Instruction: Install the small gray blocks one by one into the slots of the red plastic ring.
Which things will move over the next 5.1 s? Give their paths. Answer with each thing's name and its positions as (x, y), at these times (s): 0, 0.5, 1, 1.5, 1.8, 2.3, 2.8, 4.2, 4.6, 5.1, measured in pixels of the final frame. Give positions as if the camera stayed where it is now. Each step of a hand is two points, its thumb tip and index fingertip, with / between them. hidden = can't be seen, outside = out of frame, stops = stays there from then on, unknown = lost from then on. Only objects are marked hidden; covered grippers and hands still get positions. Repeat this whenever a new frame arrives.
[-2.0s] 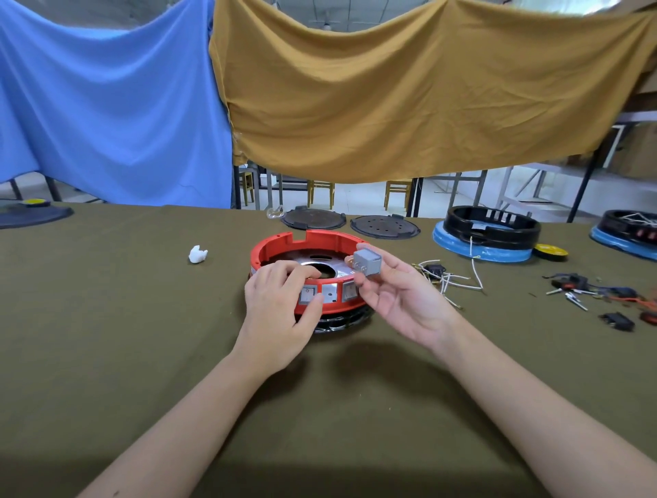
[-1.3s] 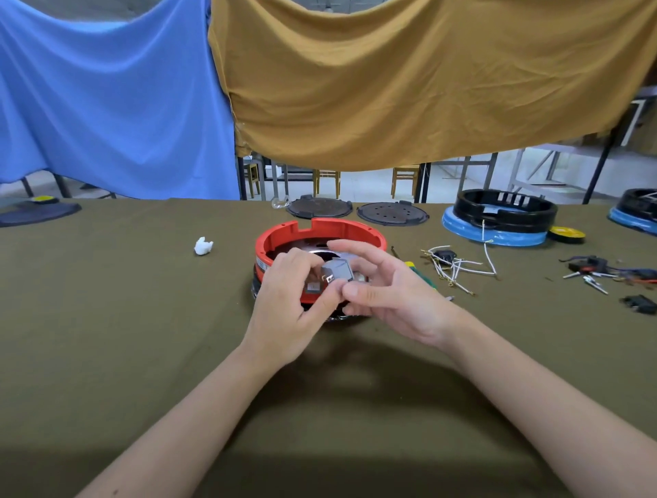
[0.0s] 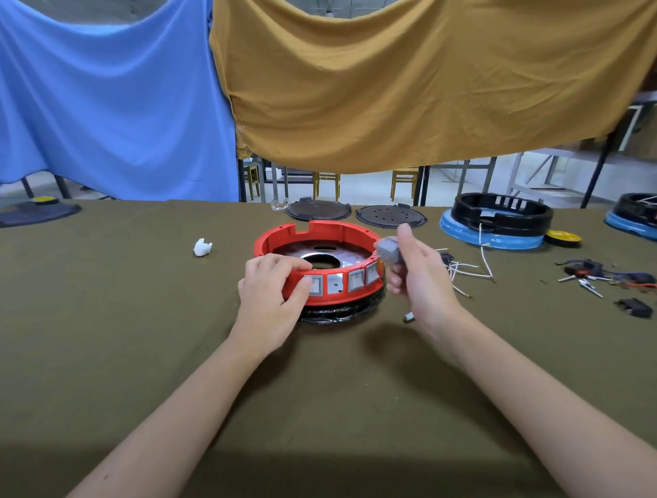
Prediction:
small gray switch block: (388, 249) (347, 283) (348, 291) (346, 289) (345, 289) (343, 292) (340, 294) stops
left hand: (305, 277)/(312, 266) (312, 284)/(314, 268) (318, 288)/(318, 273) (324, 285)/(321, 271) (336, 287)/(334, 271) (331, 282)/(332, 272) (329, 282)/(329, 273) (330, 283)/(327, 278) (330, 279)/(327, 280) (321, 292)/(323, 274)
right hand: (399, 226)/(382, 255) (331, 296)/(351, 270) (327, 316)/(354, 281) (330, 309)/(346, 279) (330, 307)/(344, 278) (350, 280)/(346, 264) (346, 277)/(338, 271) (341, 280)/(337, 274) (338, 275)/(335, 274) (357, 276)/(344, 264)

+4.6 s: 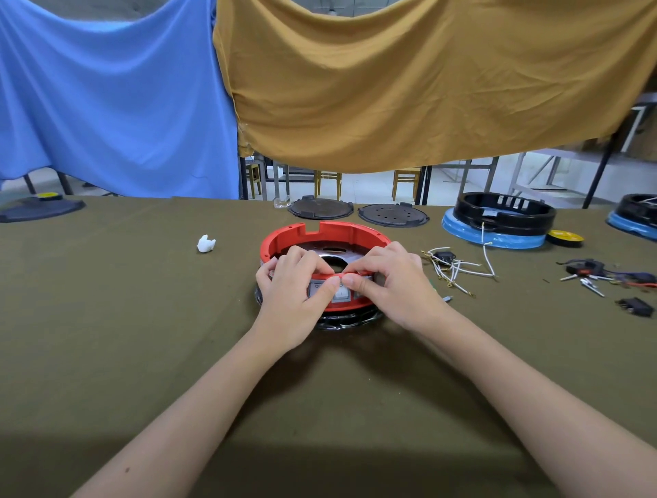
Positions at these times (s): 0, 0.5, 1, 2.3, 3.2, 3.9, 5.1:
red plastic ring on a black base: (327, 270) (327, 269) (328, 270) (328, 269) (331, 270) (339, 271) (341, 275)
small gray switch block: (341, 291) (341, 289) (341, 289) (340, 288) (313, 291) (327, 292) (310, 294)
left hand: (334, 275)/(330, 276) (325, 288)/(327, 271) (327, 296)/(328, 274) (324, 285)/(328, 272) (322, 281)/(327, 267) (325, 273)/(330, 273) (311, 279)/(323, 270)
right hand: (342, 271)/(339, 270) (360, 272)/(347, 260) (353, 292)/(342, 267) (340, 288)/(337, 268) (342, 281)/(343, 268) (349, 274)/(347, 266) (342, 291)/(373, 281)

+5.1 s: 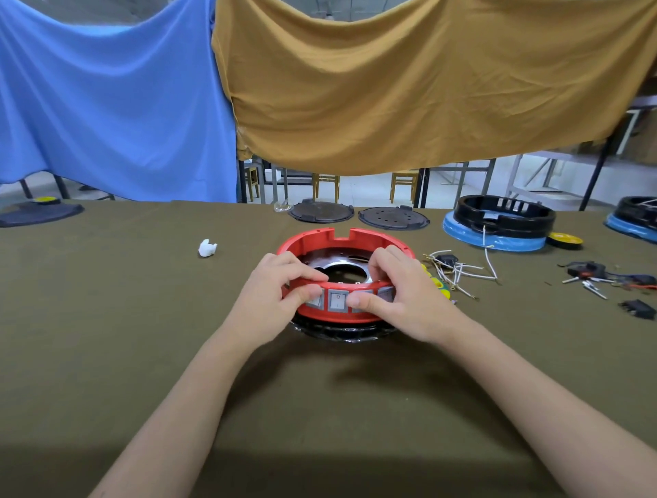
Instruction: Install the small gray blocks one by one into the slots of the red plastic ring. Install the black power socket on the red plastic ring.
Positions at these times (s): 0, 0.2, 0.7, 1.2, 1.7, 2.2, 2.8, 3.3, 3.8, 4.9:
red plastic ring on a black base: (345, 279) (345, 280) (345, 278) (344, 279) (347, 279) (344, 282) (352, 293) (358, 313) stops
small gray switch block: (315, 299) (316, 298) (332, 301) (332, 300) (326, 301) (316, 306) (341, 325) (344, 355) (346, 369) hidden
black power socket: (446, 261) (446, 261) (446, 261) (446, 261) (446, 261) (446, 259) (450, 233) (410, 211) (358, 219) (352, 214)
left hand: (316, 284)/(328, 275) (317, 284)/(327, 277) (325, 298)/(322, 267) (321, 303)/(328, 274) (333, 302)/(340, 276) (295, 251)/(309, 227) (298, 261)/(309, 236) (296, 284)/(326, 256) (351, 234)/(356, 222) (349, 214)/(350, 210)
right hand: (347, 296)/(378, 286) (339, 292)/(374, 283) (370, 307)/(376, 283) (369, 309)/(383, 285) (374, 286)/(372, 266) (455, 264)/(439, 249) (459, 230)/(444, 229) (413, 216)/(400, 201) (364, 213)/(349, 214) (359, 206)/(349, 212)

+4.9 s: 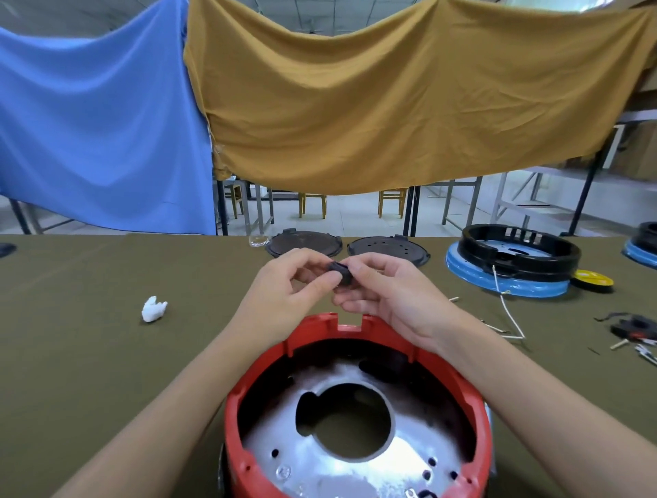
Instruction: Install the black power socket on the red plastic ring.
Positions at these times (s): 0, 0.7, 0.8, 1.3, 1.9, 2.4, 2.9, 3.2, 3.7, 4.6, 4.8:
black power socket: (340, 273) (339, 273) (339, 270) (345, 295) (348, 307) (347, 285) (341, 272) (341, 276) (348, 277) (348, 309) (349, 311)
left hand: (336, 275)/(337, 270) (332, 280)/(342, 265) (332, 284)/(341, 264) (333, 299)/(339, 289) (333, 300)/(348, 297) (333, 300)/(349, 277) (334, 276)/(332, 272) (345, 297)/(334, 277) (336, 281)/(344, 269) (336, 296)/(344, 303) (336, 298)/(345, 305)
right hand: (349, 264)/(336, 270) (341, 269)/(338, 272) (338, 280)/(342, 270) (352, 297)/(353, 291) (355, 303)/(355, 303) (357, 278)/(355, 281) (351, 253)/(344, 263) (341, 288)/(329, 257) (357, 269)/(349, 266) (351, 291)/(346, 295) (351, 293)/(346, 298)

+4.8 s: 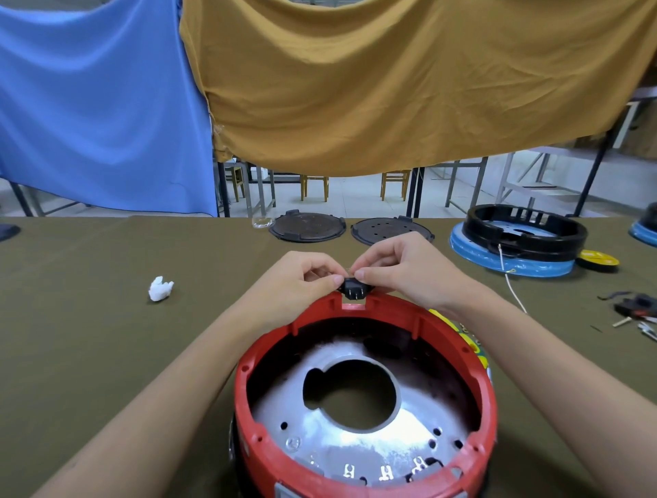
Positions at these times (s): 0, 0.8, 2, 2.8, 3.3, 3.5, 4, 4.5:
black power socket: (354, 289) (353, 293) (354, 293) (351, 301) (355, 299) (355, 298) (354, 303) (353, 306)
left hand: (342, 276)/(350, 283) (348, 272)/(350, 286) (354, 277)/(350, 293) (381, 285)/(344, 291) (365, 285)/(350, 295) (358, 282)/(346, 298) (353, 293)/(349, 295) (349, 300)/(353, 297)
right hand: (356, 272)/(352, 275) (355, 278)/(351, 277) (355, 282)/(357, 287) (372, 288)/(368, 292) (366, 276)/(364, 287) (353, 276)/(357, 291) (347, 288)/(352, 296) (355, 301)/(356, 299)

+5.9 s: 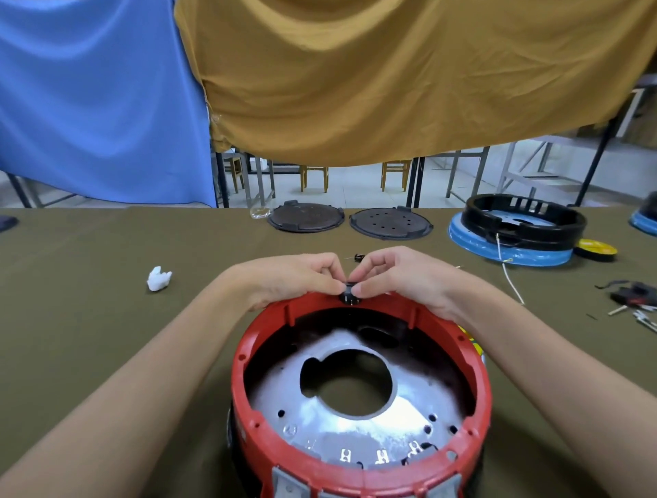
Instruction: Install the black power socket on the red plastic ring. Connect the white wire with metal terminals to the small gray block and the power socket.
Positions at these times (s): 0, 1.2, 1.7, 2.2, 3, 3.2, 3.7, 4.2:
red plastic ring on a black base: (360, 390) (362, 392) (359, 392) (356, 390) (331, 360) (330, 358) (331, 342) (340, 340)
small gray switch block: hidden (351, 497) (352, 495) (347, 474) (323, 416) (322, 417) (299, 392) (305, 391)
black power socket: (350, 295) (348, 293) (347, 295) (349, 293) (326, 277) (326, 276) (341, 266) (353, 264)
left hand: (346, 289)/(344, 290) (330, 296)/(324, 296) (316, 290)/(321, 295) (298, 301)/(309, 299) (284, 273)/(270, 269) (266, 316)/(260, 297) (257, 313)/(272, 277) (258, 319)/(283, 284)
right hand: (353, 296)/(351, 287) (335, 290)/(346, 292) (329, 290)/(338, 290) (356, 255)/(355, 264) (367, 279)/(375, 256) (411, 279)/(404, 284) (490, 317)/(478, 309) (469, 295)/(468, 285)

